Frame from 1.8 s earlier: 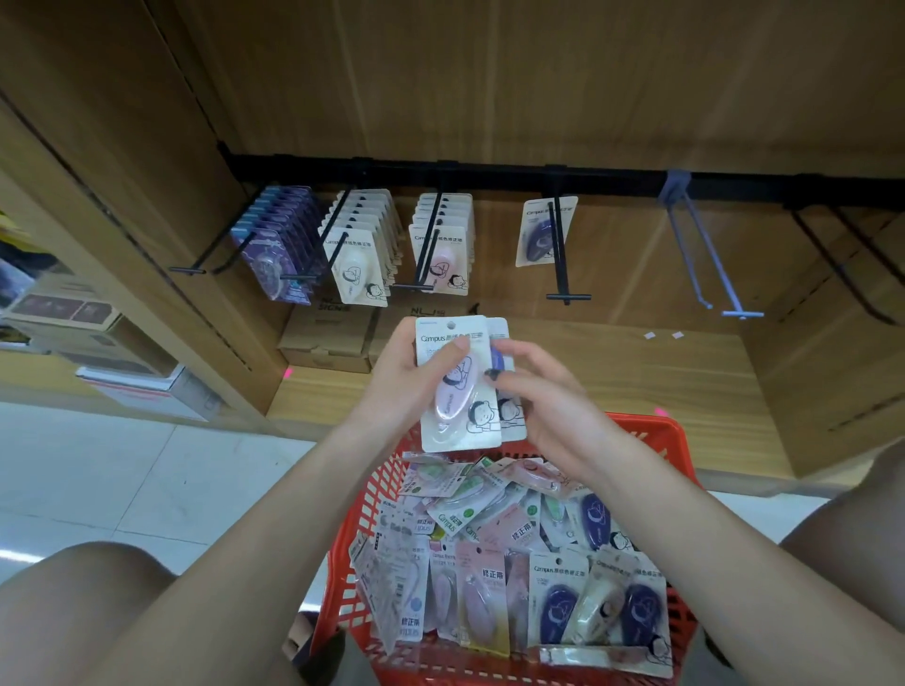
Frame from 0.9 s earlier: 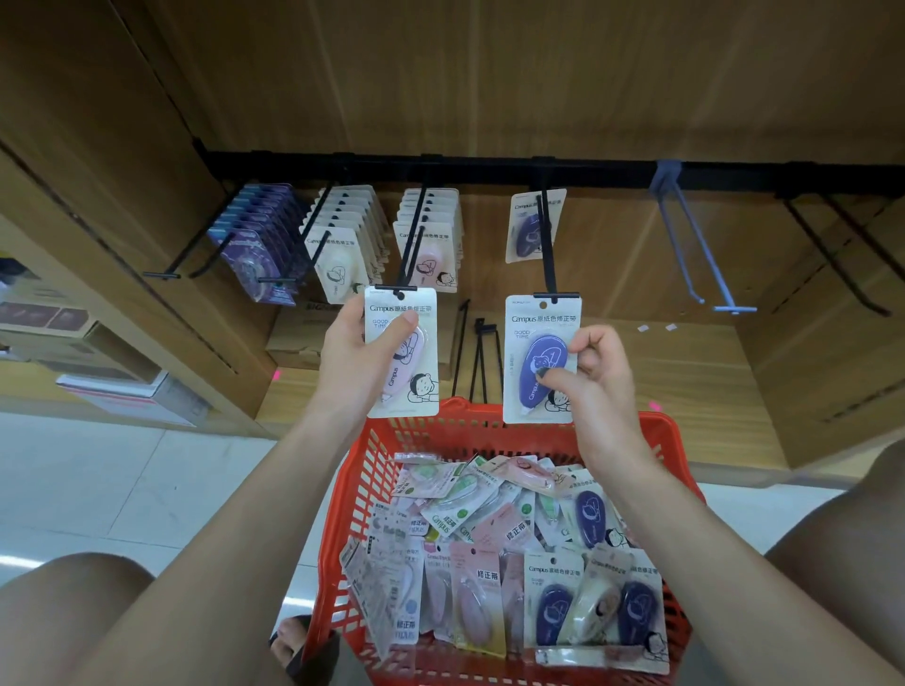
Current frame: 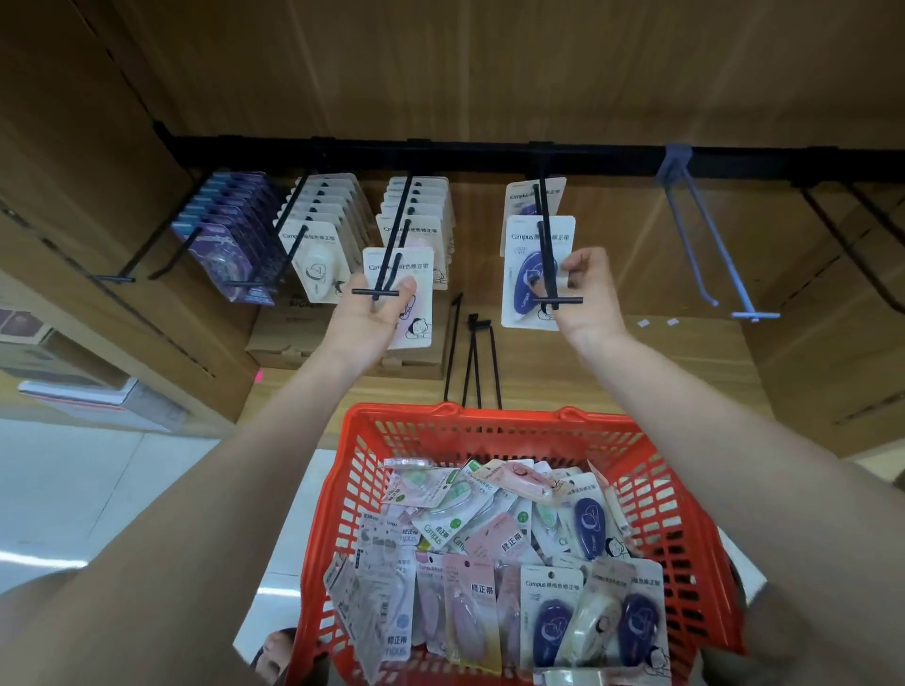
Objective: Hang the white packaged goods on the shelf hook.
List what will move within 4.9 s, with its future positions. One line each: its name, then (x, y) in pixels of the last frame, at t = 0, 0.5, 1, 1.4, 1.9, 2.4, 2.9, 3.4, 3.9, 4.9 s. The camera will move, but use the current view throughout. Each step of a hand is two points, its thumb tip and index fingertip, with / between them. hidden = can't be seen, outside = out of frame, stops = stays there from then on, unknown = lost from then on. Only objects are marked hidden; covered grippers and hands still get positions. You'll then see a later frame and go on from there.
pink correction tape on white card: (399, 297) (407, 265) stops
purple correction tape on white card: (537, 273) (532, 230) stops
pink correction tape on white card: hidden hidden hidden hidden (421, 609) (427, 616) (454, 605) (474, 624) (473, 616) (454, 498)
purple correction tape on white card: (550, 621) (550, 621) (550, 621) (548, 629) (550, 622) (544, 613) (545, 605) (546, 619) (547, 609) (553, 493)
pink and yellow correction tape pack: (471, 612) (471, 612) (471, 612) (471, 612) (471, 612) (471, 612) (471, 612) hidden hidden (505, 450)
left hand: (411, 282)/(399, 275) (428, 243)/(385, 260) (405, 552)/(400, 508) (353, 594)/(369, 569) (425, 546)/(420, 548) (421, 601)/(424, 571) (473, 573)/(471, 560) (490, 597)/(500, 585) (484, 579)/(491, 578) (446, 441)/(460, 444)
right hand: (536, 283)/(563, 269) (531, 248)/(558, 245) (523, 497)/(519, 488) (544, 603)/(525, 564) (534, 573)/(516, 544) (540, 568)/(511, 538) (537, 564)/(513, 538) (509, 566)/(509, 568) (548, 573)/(524, 537) (572, 454)/(559, 448)

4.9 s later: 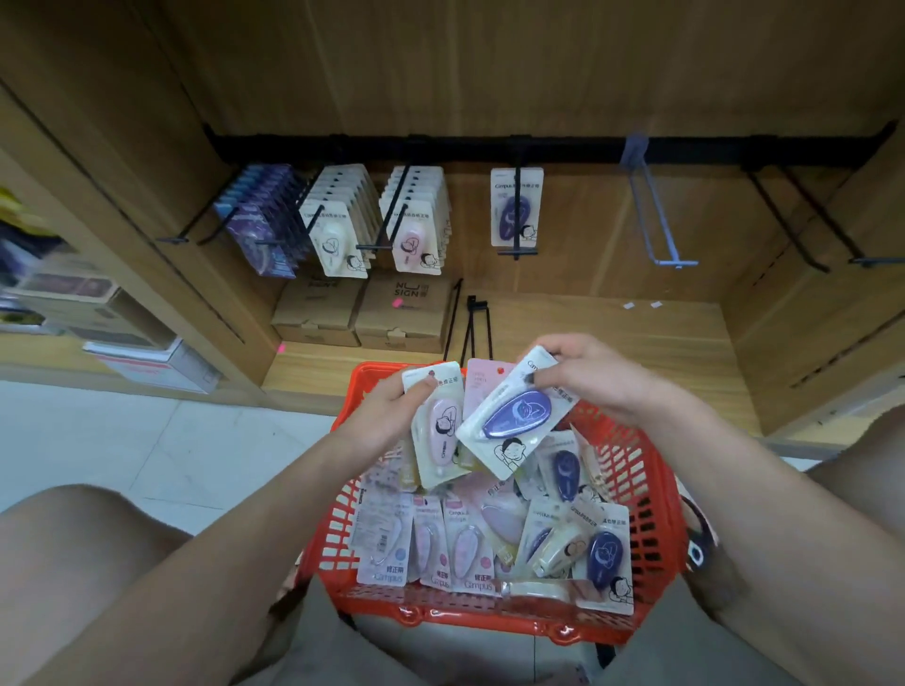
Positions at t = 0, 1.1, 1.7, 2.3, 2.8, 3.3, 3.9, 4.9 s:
pink correction tape on white card: (438, 424) (395, 387) (422, 403) (450, 385) (465, 392) (493, 405) (516, 389) (506, 357)
purple correction tape on white card: (516, 413) (451, 354) (468, 358) (469, 322) (477, 319) (496, 327) (464, 308) (490, 314)
pink and yellow correction tape pack: (484, 389) (435, 364) (471, 382) (502, 350) (508, 359) (538, 363) (547, 348) (549, 338)
left hand: (432, 376)/(445, 382) (415, 295)/(446, 331) (469, 350)/(488, 344) (478, 321)/(478, 328) (480, 314)/(489, 330) (498, 322)/(506, 337) (463, 300)/(464, 301) (518, 331)/(524, 342)
right hand: (536, 388)/(526, 383) (476, 344)/(463, 329) (485, 350)/(473, 336) (486, 318)/(502, 325) (505, 350)/(497, 349) (539, 375)/(523, 358) (559, 377)/(553, 355) (564, 365)/(557, 350)

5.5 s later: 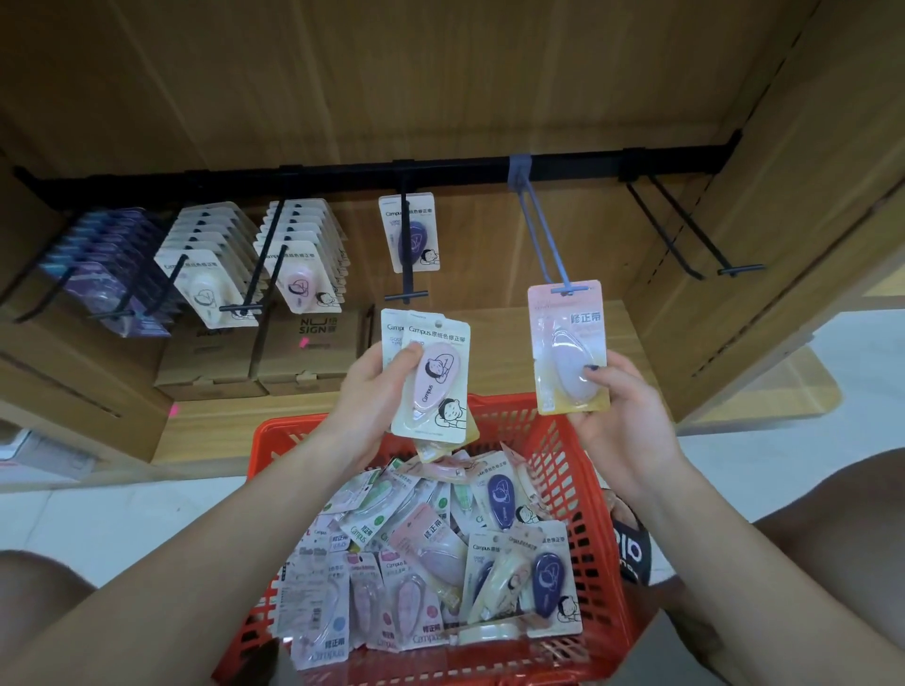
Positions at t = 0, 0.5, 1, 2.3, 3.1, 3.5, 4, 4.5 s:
pink correction tape on white card: (433, 379) (434, 377) (433, 362) (300, 375) (271, 356) (301, 297) (302, 288) (302, 288)
purple correction tape on white card: (394, 354) (392, 349) (389, 337) (224, 427) (214, 430) (237, 419) (331, 382) (402, 375)
pink and yellow correction tape pack: (568, 348) (541, 316) (523, 236) (516, 223) stops
pink and yellow correction tape pack: (450, 431) (450, 431) (461, 401) (260, 478) (249, 486) (269, 473) (373, 421) (451, 416)
left hand: (416, 347)/(428, 343) (416, 345)/(431, 338) (411, 329)/(427, 327) (206, 380)/(224, 408) (193, 383)/(217, 404) (218, 371)/(240, 390) (307, 343)/(335, 355) (390, 334)/(411, 350)
right hand: (578, 379)/(577, 359) (545, 345)/(543, 338) (538, 269)/(535, 268) (314, 384)/(311, 364) (279, 362)/(276, 350) (297, 291)/(313, 303) (361, 374)/(353, 397) (420, 377)/(403, 381)

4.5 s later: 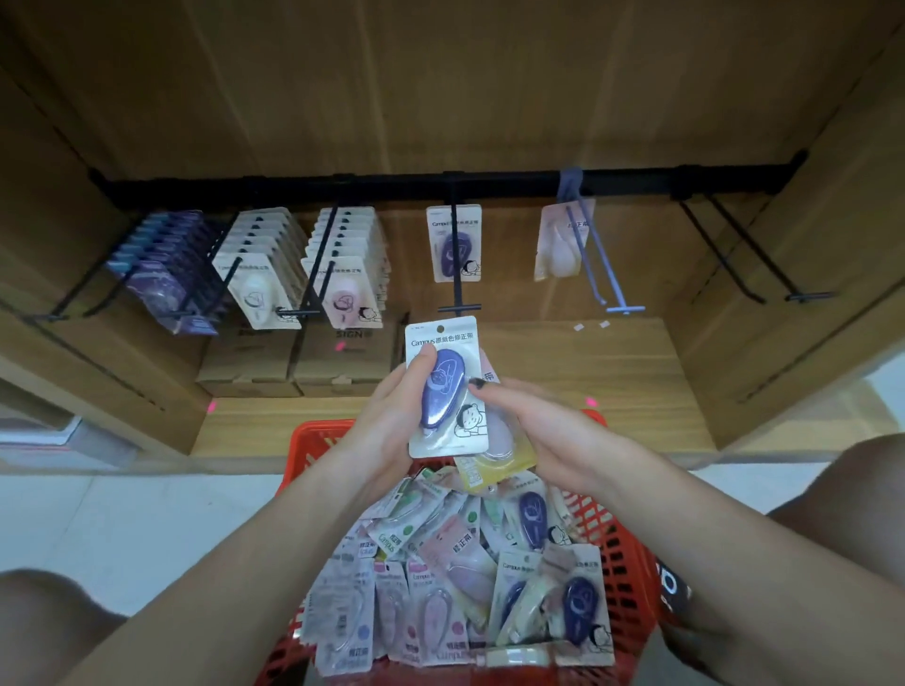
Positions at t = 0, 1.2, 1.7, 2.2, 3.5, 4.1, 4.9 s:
purple correction tape on white card: (445, 388) (457, 358) (461, 353) (462, 342) (453, 261) (454, 251) (454, 251)
pink and yellow correction tape pack: (493, 431) (593, 367) (592, 358) (604, 356) (563, 249) (559, 243) (559, 243)
left hand: (436, 346)/(454, 362) (464, 367)/(453, 342) (467, 362)/(457, 342) (466, 352)/(459, 327) (457, 272)/(436, 265) (436, 399)/(420, 383) (454, 563)/(442, 538)
right hand: (465, 390)/(445, 393) (588, 376)/(585, 350) (584, 360)/(588, 348) (602, 360)/(611, 347) (567, 258)/(586, 254) (546, 404)/(556, 384) (544, 603)/(516, 548)

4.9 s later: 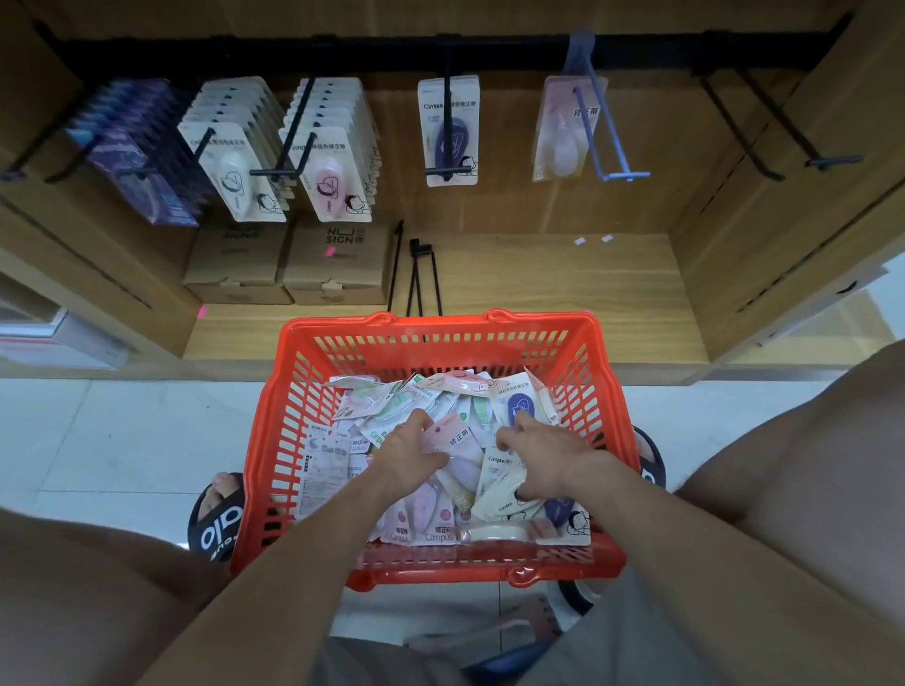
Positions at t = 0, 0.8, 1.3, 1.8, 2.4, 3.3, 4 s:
white correction tape on white card: (498, 532) (489, 536) (487, 504) (477, 435) (399, 352) (283, 299) (298, 300)
white correction tape on white card: (502, 484) (489, 496) (509, 461) (505, 448) (425, 392) (295, 363) (244, 355)
purple correction tape on white card: hidden hidden hidden (539, 457) (447, 416) (222, 315) (206, 298)
pink and yellow correction tape pack: (455, 457) (454, 458) (449, 440) (405, 416) (348, 379) hidden hidden
left hand: (442, 455)/(431, 433) (461, 534)/(453, 451) (427, 448)/(435, 431) (400, 405)/(394, 410) (382, 356)/(392, 356) (245, 313)/(231, 311) (226, 313)/(189, 302)
right hand: (527, 490)/(503, 444) (516, 540)/(490, 464) (510, 493)/(502, 442) (507, 449)/(499, 415) (428, 393)/(425, 376) (313, 338)/(300, 350) (334, 330)/(318, 316)

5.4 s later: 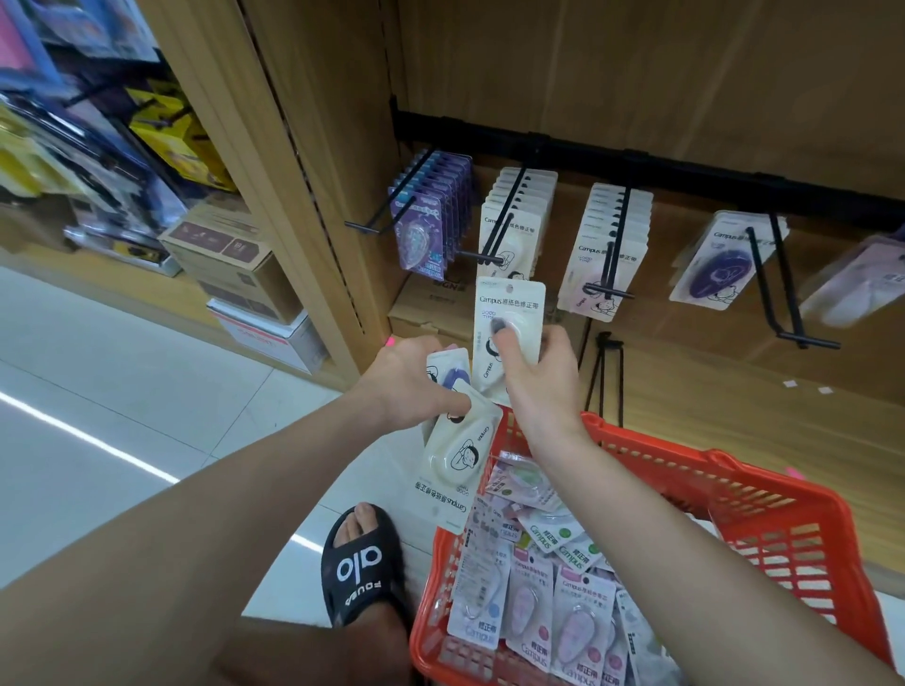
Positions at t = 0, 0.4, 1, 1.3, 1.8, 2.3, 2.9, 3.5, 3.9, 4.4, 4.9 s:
white correction tape on white card: (506, 341) (479, 314) (491, 288) (502, 265) (502, 258) (502, 258) (502, 258) (502, 258) (502, 258) hidden hidden
white correction tape on white card: (458, 455) (436, 435) (443, 431) (459, 414) (470, 389) (489, 343) (497, 332) (481, 322) (484, 315) (506, 272) (555, 279)
purple correction tape on white card: (448, 379) (428, 372) (433, 365) (447, 350) (430, 344) (455, 371) (467, 408) (412, 371) (427, 374) (478, 383) (681, 429)
pink and yellow correction tape pack: hidden hidden hidden hidden hidden (430, 414) (433, 441) (384, 402) (399, 409) (445, 414) hidden
left hand: (464, 406)/(448, 379) (440, 391)/(424, 369) (449, 383)/(431, 360) (468, 367)/(448, 347) (458, 338)/(433, 335) (464, 338)/(434, 341) (485, 380)/(476, 354) (436, 354)/(407, 338) (449, 351)/(413, 339) (501, 364)/(471, 348) (703, 395)/(668, 389)
right hand: (499, 323)/(514, 330) (471, 319)/(481, 292) (482, 288)/(490, 287) (483, 270)/(515, 293) (454, 383)/(480, 375) (519, 389)/(513, 376) (504, 342)/(510, 337) (485, 328)/(501, 303) (485, 316)/(501, 303) (503, 289)/(532, 307) (688, 446)/(677, 422)

